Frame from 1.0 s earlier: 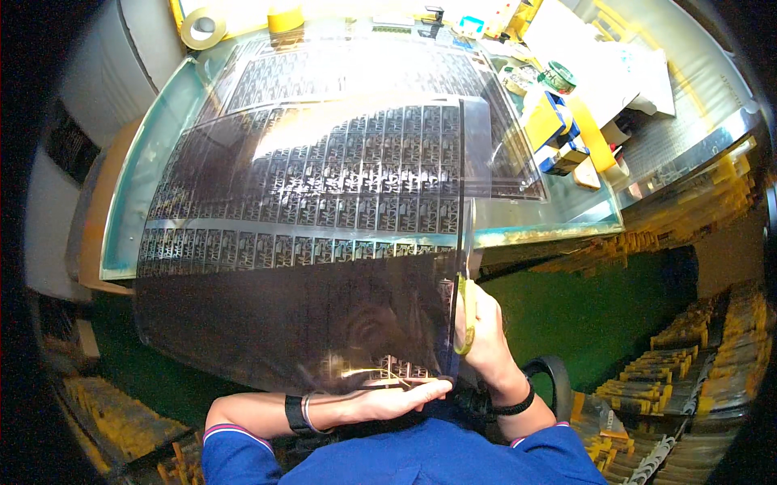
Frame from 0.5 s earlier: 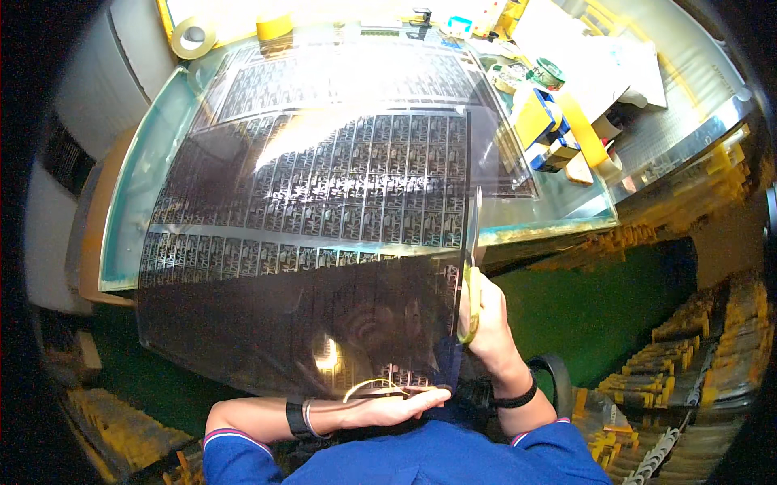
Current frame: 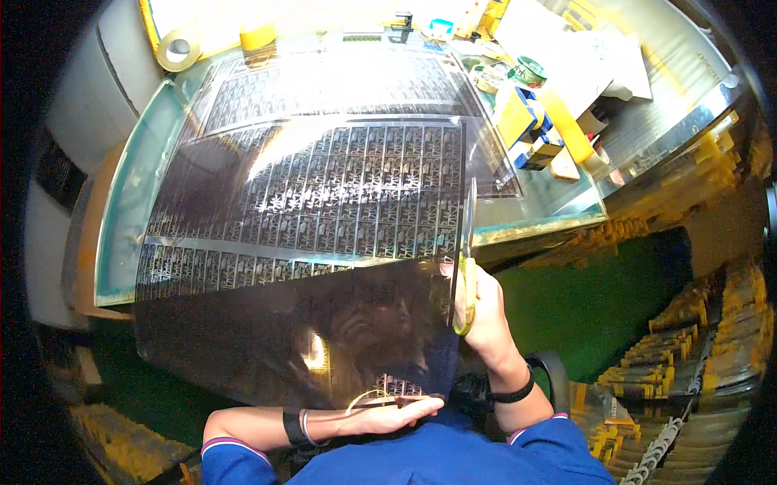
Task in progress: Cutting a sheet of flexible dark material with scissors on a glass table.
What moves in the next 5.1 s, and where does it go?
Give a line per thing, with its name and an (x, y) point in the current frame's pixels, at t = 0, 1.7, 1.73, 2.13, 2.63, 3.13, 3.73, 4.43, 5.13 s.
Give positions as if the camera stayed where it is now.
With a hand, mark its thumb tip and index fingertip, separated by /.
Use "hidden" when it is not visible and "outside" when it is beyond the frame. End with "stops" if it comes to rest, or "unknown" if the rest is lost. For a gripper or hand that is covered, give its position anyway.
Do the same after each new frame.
dark patterned film sheet: (306, 252) (320, 255) (320, 255) (334, 227) (274, 231) (303, 223) (296, 226) (214, 196) (273, 197)
yellow-green handled scissors: (467, 261) (505, 223) (504, 223) (578, 240) (474, 323) (441, 323) (441, 329) (455, 300) (463, 269)
left hand: (440, 408)/(436, 419) (433, 420)/(430, 424) (433, 420)/(429, 425) (273, 387)/(277, 405) (375, 326)/(386, 333) (418, 300)/(430, 313) (411, 311)/(426, 326) (160, 327)/(149, 314) (271, 370)/(274, 362)
right hand: (450, 279)/(446, 276) (490, 236)/(485, 246) (489, 237)/(483, 244) (574, 234)/(553, 242) (456, 334)/(443, 341) (438, 329)/(399, 320) (438, 342)/(404, 346) (439, 312)/(428, 321) (417, 288)/(428, 288)

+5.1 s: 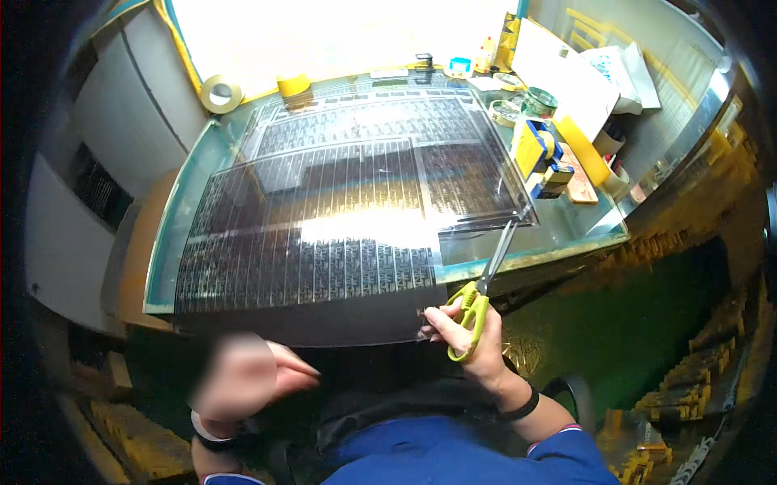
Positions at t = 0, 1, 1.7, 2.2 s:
dark patterned film sheet: (310, 233) (319, 243) (315, 250) (308, 242)
yellow-green handled scissors: (478, 293) (451, 335) (450, 339) (449, 358)
left hand: (303, 377)/(306, 371) (436, 309)/(440, 319) (435, 317)/(441, 320) (416, 329)/(421, 328)
right hand: (436, 311)/(447, 311) (443, 343)/(416, 354) (437, 348)/(422, 355) (434, 368)/(442, 383)

